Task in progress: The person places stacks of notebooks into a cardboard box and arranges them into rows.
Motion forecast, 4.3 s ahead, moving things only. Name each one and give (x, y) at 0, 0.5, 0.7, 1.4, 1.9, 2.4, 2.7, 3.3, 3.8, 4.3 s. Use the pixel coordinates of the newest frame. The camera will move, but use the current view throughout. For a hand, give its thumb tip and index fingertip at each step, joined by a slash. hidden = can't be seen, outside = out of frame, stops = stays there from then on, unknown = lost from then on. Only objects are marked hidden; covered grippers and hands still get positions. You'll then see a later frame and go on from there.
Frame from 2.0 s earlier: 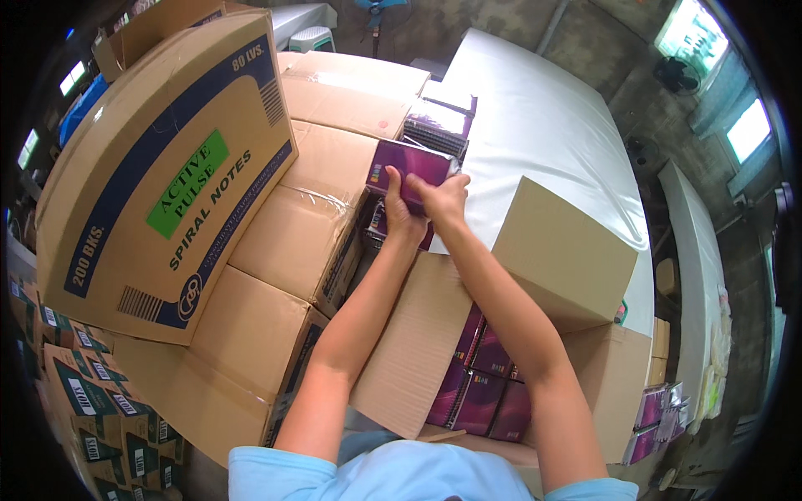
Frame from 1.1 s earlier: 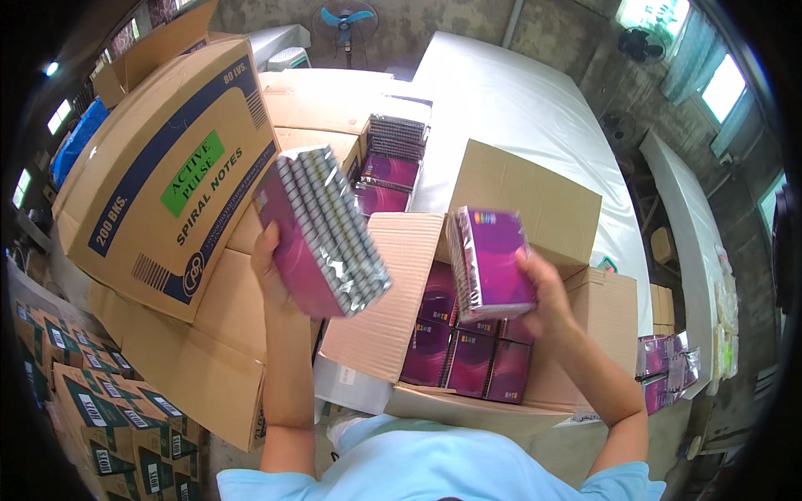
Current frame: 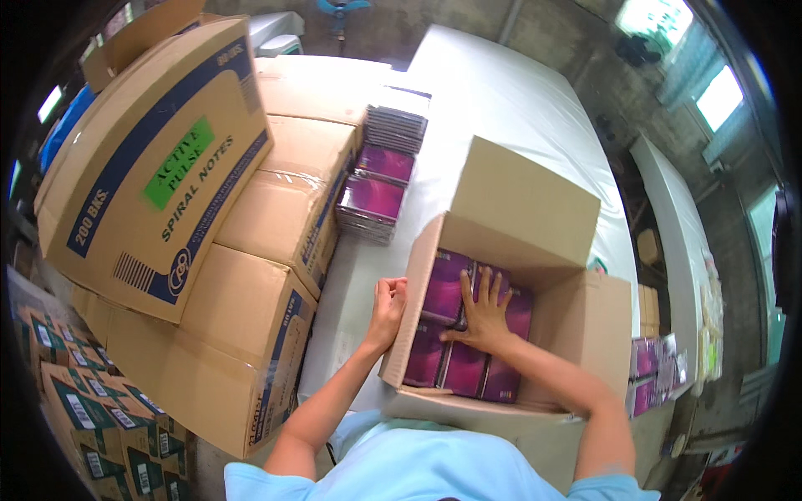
purple notebook pack: (372, 198) (371, 200) (376, 198) (388, 185) (422, 188) (577, 337) (530, 312) stops
purple notebook pack: (366, 224) (369, 215) (370, 211) (373, 198) (352, 204) (357, 331) (385, 328) (449, 339) (425, 340) (429, 350)
left hand: (400, 283)/(403, 280) (370, 194)/(359, 223) (358, 189)/(363, 203) (406, 205)/(345, 199) (305, 202)/(349, 170) (289, 336)/(370, 233) (320, 338)/(365, 239) (404, 323)/(382, 264) (399, 335)/(400, 297) (398, 333)/(400, 296)

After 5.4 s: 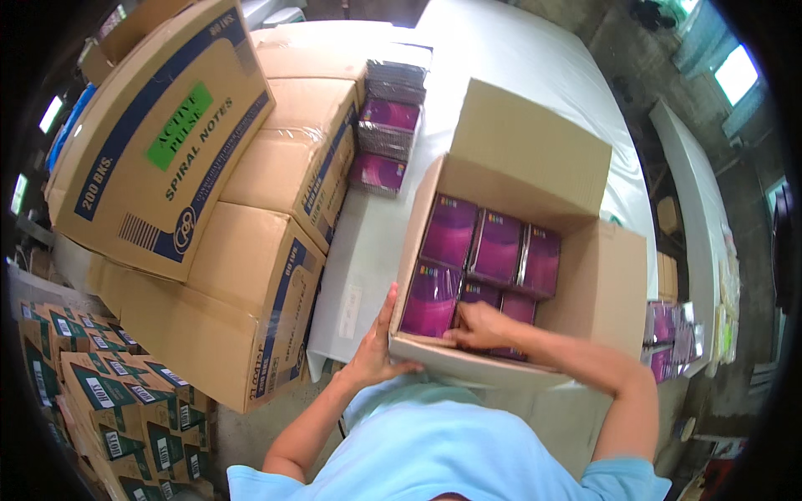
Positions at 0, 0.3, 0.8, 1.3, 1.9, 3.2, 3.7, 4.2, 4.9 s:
purple notebook pack: (401, 60) (401, 60) (395, 66) (399, 53) (391, 133) (487, 317) stops
purple notebook pack: hidden hidden (399, 89) (401, 80) (463, 114) (562, 292) (531, 329) stops
left hand: (423, 369)/(390, 290) (385, 346)/(391, 289) (386, 66)/(364, 95) (386, 58)/(369, 76) (323, 108)/(381, 75) (479, 212)/(481, 198) (407, 221)/(419, 210) (406, 181)/(389, 180) (414, 230)/(437, 244)
right hand: (445, 337)/(462, 323) (449, 342)/(475, 324) (417, 36)/(439, 54) (407, 58)/(423, 72) (455, 99)/(480, 59) (546, 292)/(554, 238) (516, 345)/(532, 311) (407, 283)/(420, 263) (570, 365)/(571, 361)

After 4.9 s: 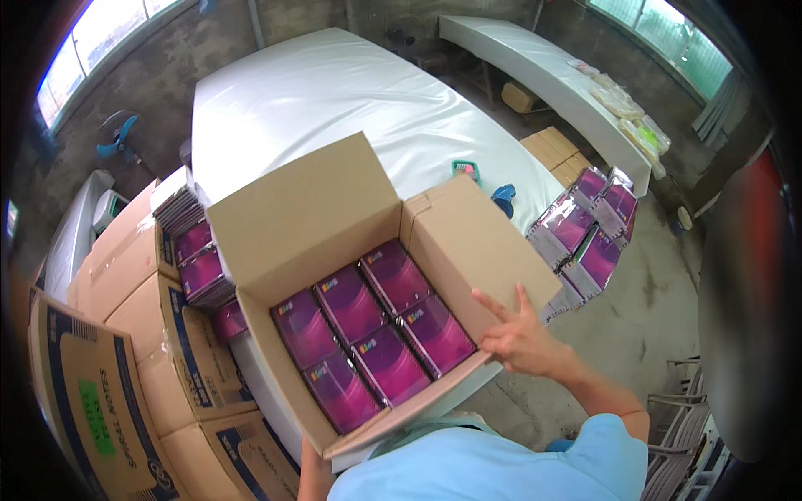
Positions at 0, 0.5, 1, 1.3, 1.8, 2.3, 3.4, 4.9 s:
open cardboard box: (363, 307) (380, 250) (368, 263) stops
purple notebook pack: (173, 202) (173, 202) (173, 202) (173, 202) (205, 165) (218, 192) (226, 351) hidden
purple notebook pack: hidden (177, 218) (177, 218) (177, 218) (215, 192) (226, 215) (238, 385) (330, 325)
purple notebook pack: hidden hidden hidden (200, 216) (236, 202) (246, 230) hidden (238, 391)
purple notebook pack: (203, 272) (203, 272) (203, 272) (203, 272) (203, 272) (232, 302) (300, 451) (300, 451)
purple notebook pack: (193, 240) (193, 240) (193, 240) (193, 240) (193, 240) (220, 263) (263, 417) (263, 417)
purple notebook pack: (229, 321) (229, 321) (229, 321) (229, 321) (235, 323) (263, 347) (324, 475) (324, 475)
left hand: (287, 352)/(318, 339) (303, 318)/(340, 302) (299, 311)/(275, 319) (278, 331)/(247, 340) (259, 343)/(244, 353) (273, 352)/(263, 366) (307, 499)/(308, 479) (316, 335)/(238, 306)
right hand: (496, 356)/(493, 354) (502, 285)/(496, 277) (170, 210)/(177, 200) (233, 182)/(240, 196) (244, 177)/(250, 189) (255, 190)/(268, 195) (194, 321)/(224, 319) (326, 268)/(316, 218)

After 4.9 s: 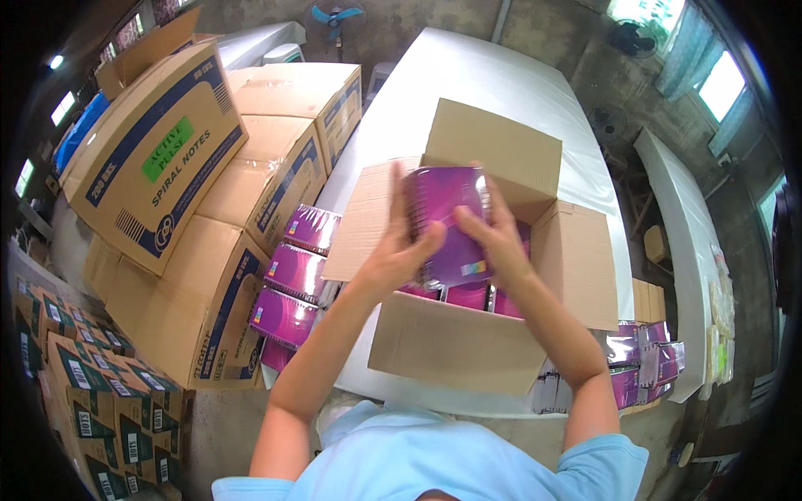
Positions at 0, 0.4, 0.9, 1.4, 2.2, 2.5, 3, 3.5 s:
purple notebook pack: (449, 225) (478, 223) stops
purple notebook pack: (313, 228) (313, 228) (323, 223) (300, 207) (434, 263) (418, 264) stops
purple notebook pack: (283, 317) (283, 317) (301, 314) (286, 318) (315, 285) (489, 251) (472, 281) (472, 281)
purple notebook pack: (339, 170) (339, 170) (339, 170) (339, 170) (339, 170) (339, 170) (310, 319) (325, 314)
left hand: (431, 225)/(389, 171) (268, 272)/(248, 240) (294, 324)/(279, 331) (293, 323)/(283, 328) (273, 283)/(305, 269) (387, 306)/(353, 245) (307, 326)/(275, 333) (312, 322)/(279, 327)
right hand: (467, 201)/(477, 176) (493, 210)/(519, 198) (302, 235)/(315, 207) (311, 226)/(309, 189) (436, 262)/(457, 257) (510, 243)/(511, 222) (402, 270)/(415, 247) (293, 286)/(297, 250)

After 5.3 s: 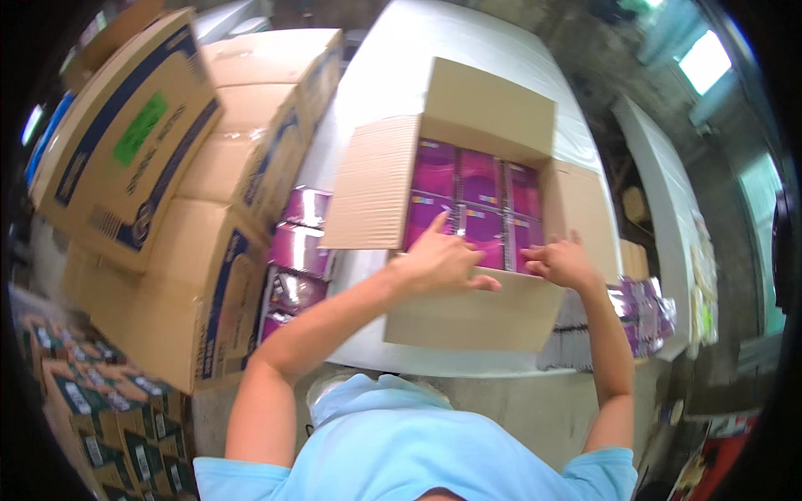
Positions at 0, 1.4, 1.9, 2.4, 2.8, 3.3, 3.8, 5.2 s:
purple notebook pack: (274, 328) (284, 358) (289, 269) (444, 156) (438, 153) (451, 150) stops
purple notebook pack: (296, 292) (277, 327) (491, 149) (533, 167) (485, 164) (498, 163) stops
purple notebook pack: (301, 249) (301, 249) (301, 249) (301, 249) (301, 249) (320, 239) (325, 251) (443, 216)
purple notebook pack: (308, 207) (308, 207) (308, 207) (308, 207) (308, 207) (331, 199) (322, 201) (506, 230)
left hand: (493, 294)/(482, 257) (287, 367)/(282, 360) (269, 297)/(267, 255) (452, 187)/(453, 136) (443, 185)/(446, 144) (319, 254)/(318, 269) (319, 254)/(316, 266) (323, 251)/(292, 278)
right hand: (530, 263)/(528, 243) (312, 343)/(307, 309) (500, 164)/(504, 159) (543, 164)/(546, 147) (484, 197)/(473, 163) (313, 195)/(317, 171) (329, 213)/(327, 186) (498, 220)/(528, 198)

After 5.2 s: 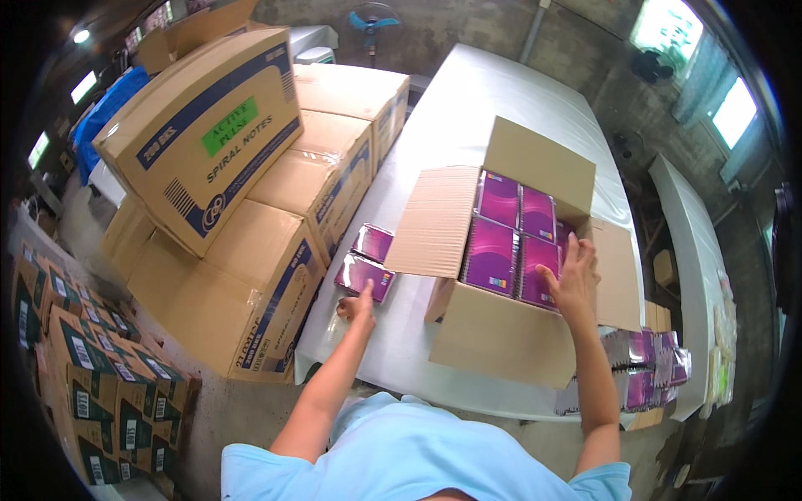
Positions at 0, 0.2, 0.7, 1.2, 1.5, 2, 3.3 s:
purple notebook pack: (365, 278) (353, 270) (339, 324) (247, 291) (244, 264) (508, 262) (576, 280)
purple notebook pack: (375, 243) (375, 243) (392, 244) (331, 284) (525, 261) (571, 228) (582, 230)
left hand: (370, 279)/(335, 300) (374, 273)/(339, 288) (329, 326)/(338, 323) (240, 290)/(280, 271) (223, 259)/(274, 227) (446, 238)/(485, 229) (444, 315)/(422, 267)
right hand: (534, 262)/(561, 243) (384, 308)/(385, 291) (385, 236)/(413, 214) (326, 286)/(341, 254) (531, 268)/(582, 210) (551, 257)/(561, 221) (579, 344)/(603, 323)

